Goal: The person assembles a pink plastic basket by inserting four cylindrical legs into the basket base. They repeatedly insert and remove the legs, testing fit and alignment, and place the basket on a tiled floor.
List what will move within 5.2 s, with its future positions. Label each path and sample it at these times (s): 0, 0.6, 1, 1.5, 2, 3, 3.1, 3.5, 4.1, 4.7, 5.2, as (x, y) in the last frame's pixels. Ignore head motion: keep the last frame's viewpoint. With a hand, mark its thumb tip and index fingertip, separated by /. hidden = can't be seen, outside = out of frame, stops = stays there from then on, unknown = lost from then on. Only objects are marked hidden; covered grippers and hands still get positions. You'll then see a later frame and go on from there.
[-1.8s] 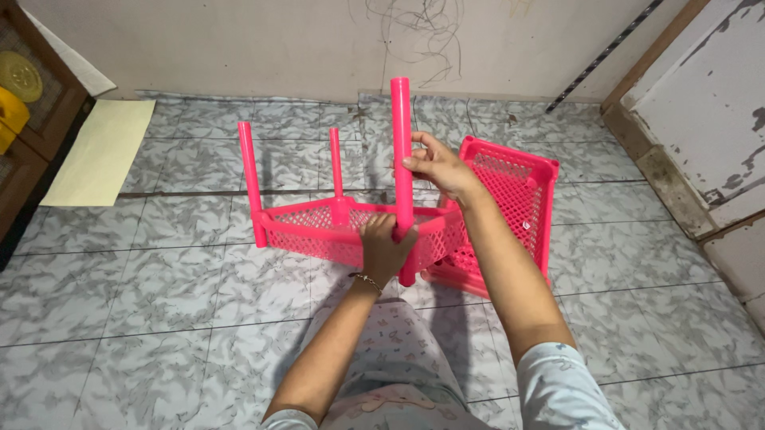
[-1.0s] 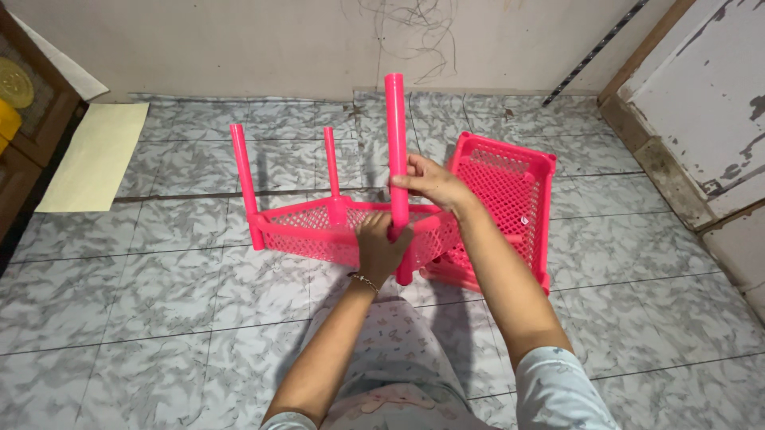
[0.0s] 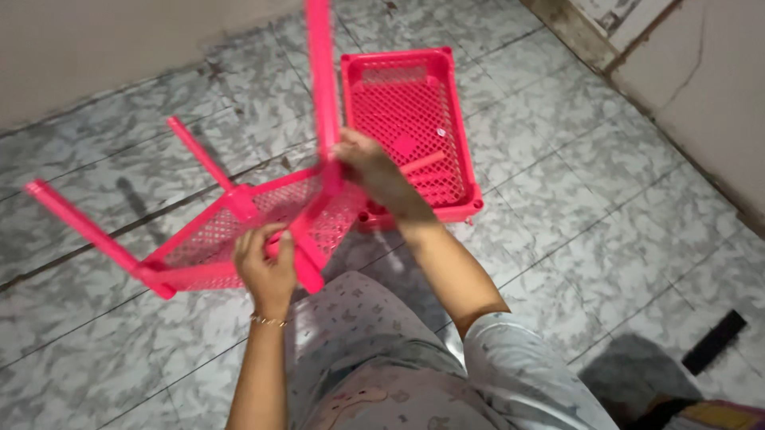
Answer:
pink plastic mesh basket: (261, 233) (278, 186) (274, 187) (247, 236) (272, 207) (169, 322) (169, 317) (182, 304) (193, 296) stops
pink cylindrical plastic leg: (324, 84) (421, 183) (425, 195) stops
pink cylindrical plastic leg: (86, 227) (127, 226) (109, 235) (99, 350) (118, 309) (198, 196) (210, 192) (249, 174) (259, 160) stops
pink cylindrical plastic leg: (200, 153) (193, 131) (180, 138) (116, 230) (127, 222) outside outside outside (5, 253) (16, 247) (13, 247)
left hand: (287, 234)/(282, 229) (287, 228)/(277, 219) (302, 217)/(289, 209) (310, 230)/(290, 217) (221, 316)/(187, 329) (265, 279)/(226, 284) (275, 269)/(239, 274) (294, 258)/(269, 259) (295, 241)/(277, 245) (299, 241)/(280, 246) (299, 239)/(275, 238)
right hand: (332, 145)/(321, 135) (401, 182)/(403, 186) (380, 205)/(376, 184) (338, 231)/(336, 198) (360, 162)/(372, 154) (274, 199)/(268, 184) (243, 214)/(239, 192) (241, 185)/(249, 195) (251, 196)/(269, 178) (262, 195)/(268, 182) (264, 185)/(261, 165)

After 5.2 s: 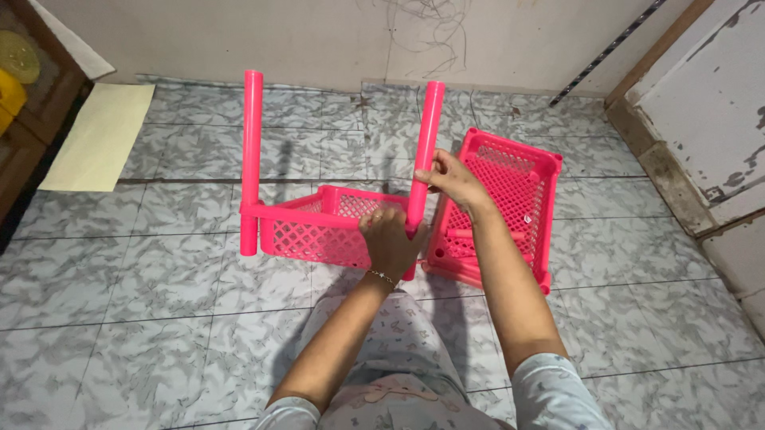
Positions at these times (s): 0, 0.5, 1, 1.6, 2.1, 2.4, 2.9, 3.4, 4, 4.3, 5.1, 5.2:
pink plastic mesh basket: (330, 229) (330, 229) (332, 229) (332, 228) (332, 229) (331, 230) (335, 226) (348, 213) (385, 190) (384, 186) (378, 209) (381, 211)
pink cylindrical plastic leg: (426, 153) (424, 153) (424, 153) (425, 152) (424, 154) (425, 152) (426, 152) (464, 138) (499, 242) (497, 237) (497, 249) (497, 249)
pink cylindrical plastic leg: (252, 139) (251, 139) (251, 138) (253, 138) (253, 139) (252, 138) (256, 138) (263, 129) (310, 149) (310, 141) (286, 139) (299, 142)
left hand: (425, 223)/(404, 216) (424, 223)/(402, 212) (425, 223)/(405, 222) (425, 222)/(407, 223) (425, 223)/(404, 215) (424, 222)/(405, 216) (428, 221)/(406, 206) (424, 219)/(412, 216) (436, 219)/(430, 211) (439, 217)/(431, 208) (344, 219)/(314, 198) (315, 220)/(277, 202)
right hand: (417, 173)/(418, 159) (415, 175)/(417, 158) (414, 181)/(417, 152) (415, 180)/(418, 154) (417, 175)/(419, 153) (419, 175)/(421, 155) (414, 187)/(419, 164) (451, 163)/(448, 153) (484, 235)/(488, 241) (484, 233)/(497, 238) (444, 228)/(454, 212) (455, 221)/(458, 210)

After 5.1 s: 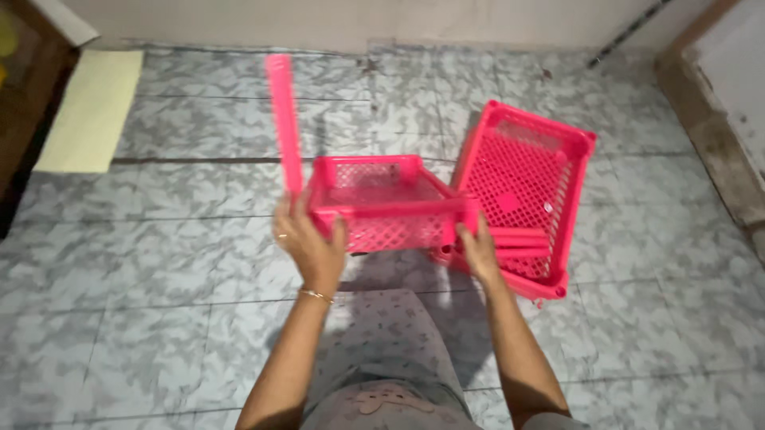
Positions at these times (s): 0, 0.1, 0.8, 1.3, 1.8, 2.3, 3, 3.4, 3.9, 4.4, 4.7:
pink plastic mesh basket: (385, 205) (389, 206) (400, 223) (393, 230) (376, 225) stops
pink cylindrical plastic leg: (286, 125) (302, 128) (371, 134) (398, 139) (413, 134) (423, 137) (424, 129) stops
left hand: (345, 219)/(312, 197) (315, 216)/(275, 196) (385, 221)/(360, 197) (419, 228)/(400, 205) (421, 232)/(404, 207) stops
right hand: (458, 225)/(470, 208) (471, 219)/(475, 205) (361, 172)/(385, 145) (378, 155)/(388, 153) (394, 157)/(403, 145) (400, 165)/(409, 151) (406, 154)/(419, 136) (411, 153)/(420, 127) (408, 155)/(417, 133) (410, 153)/(423, 124) (419, 152)/(422, 124)

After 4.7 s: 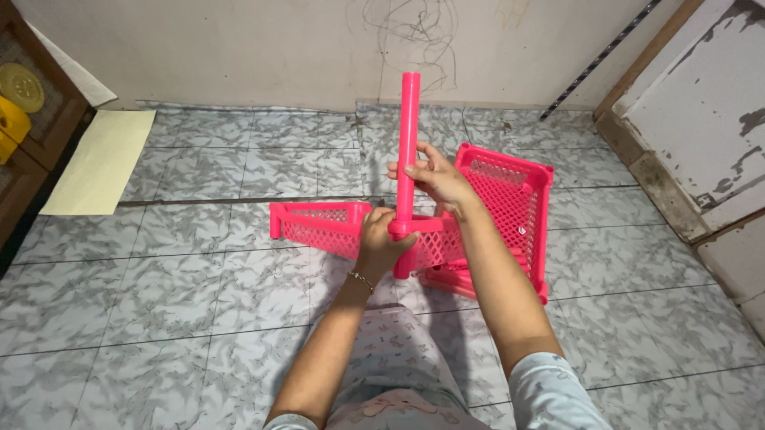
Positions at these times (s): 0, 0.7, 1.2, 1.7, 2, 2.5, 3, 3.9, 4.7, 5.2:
pink plastic mesh basket: (373, 235) (374, 235) (373, 235) (372, 237) (372, 237) (372, 238) (370, 237) (380, 237) (400, 226) (392, 230)
pink cylindrical plastic leg: (408, 148) (410, 150) (406, 150) (404, 150) (405, 150) (407, 150) (402, 147) (405, 152) (508, 250) (497, 233)
left hand: (417, 236)/(401, 218) (416, 236)/(400, 217) (416, 236)/(401, 218) (415, 236)/(399, 218) (414, 237)/(399, 218) (415, 238)/(399, 219) (413, 236)/(396, 217) (410, 239)/(394, 218) (374, 258)/(368, 238) (359, 275)/(354, 252)
right hand: (408, 168)/(408, 147) (395, 175)/(400, 154) (398, 177)/(403, 156) (396, 179)/(399, 158) (400, 181)/(400, 161) (402, 182)/(401, 157) (402, 187)/(400, 161) (403, 190)/(401, 165) (490, 251)/(492, 255) (482, 233)/(478, 241)

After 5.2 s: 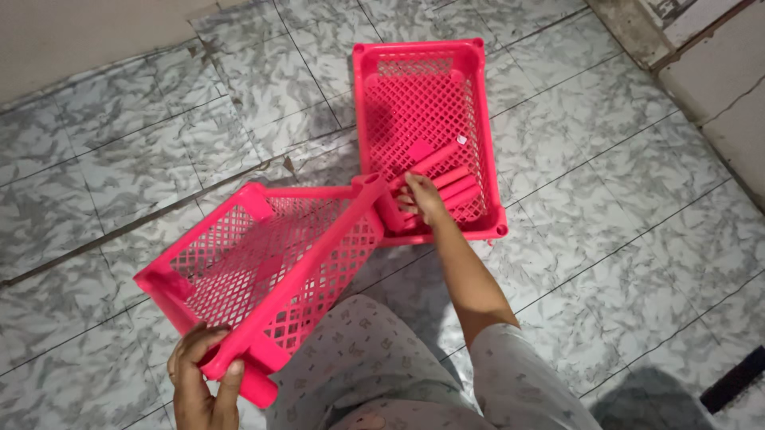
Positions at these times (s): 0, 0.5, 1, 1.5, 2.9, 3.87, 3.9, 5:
pink plastic mesh basket: (269, 270) (260, 295) (257, 264) (367, 141) (420, 143) (421, 139) (421, 140) (411, 125)
pink cylindrical plastic leg: (424, 165) (416, 188) stops
left hand: (241, 361)/(220, 336) (225, 376)/(197, 353) (217, 375)/(179, 350) (313, 262)/(288, 222) (370, 239)/(360, 208) (372, 232)/(365, 225) (372, 231)/(366, 226) (359, 229)/(349, 214)
right hand: (407, 172)/(408, 177) (352, 220)/(338, 217) (370, 254)/(355, 217) (475, 214)/(480, 161) (498, 209)/(504, 176) (506, 215)/(492, 217) (506, 216)/(493, 217) (492, 215)/(489, 198)

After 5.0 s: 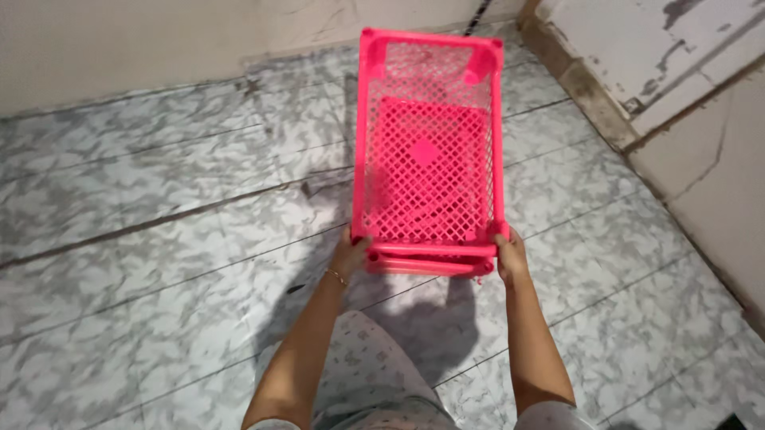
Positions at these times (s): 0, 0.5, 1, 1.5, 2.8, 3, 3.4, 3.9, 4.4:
pink plastic mesh basket: (427, 148) (285, 164) (237, 211) (240, 215) (236, 216) (236, 216) (236, 216) (233, 219) (227, 245)
pink cylindrical plastic leg: (439, 245) (439, 245) (439, 245) (439, 245) (433, 249) (435, 248) (440, 220) (374, 209) (330, 228)
left hand: (370, 237)/(362, 224) (253, 278)/(238, 262) (221, 309)/(208, 299) (221, 304)/(210, 297) (396, 277)/(396, 265) (394, 277)/(396, 265) (344, 263)/(340, 248) (305, 276)/(305, 275) (304, 297)/(308, 284)
right hand: (492, 235)/(490, 220) (381, 234)/(379, 220) (322, 246)/(322, 233) (315, 252)/(318, 245) (446, 231)/(447, 241) (447, 231)/(450, 236) (458, 212)/(457, 212) (389, 200)/(389, 200) (333, 216)/(337, 212)

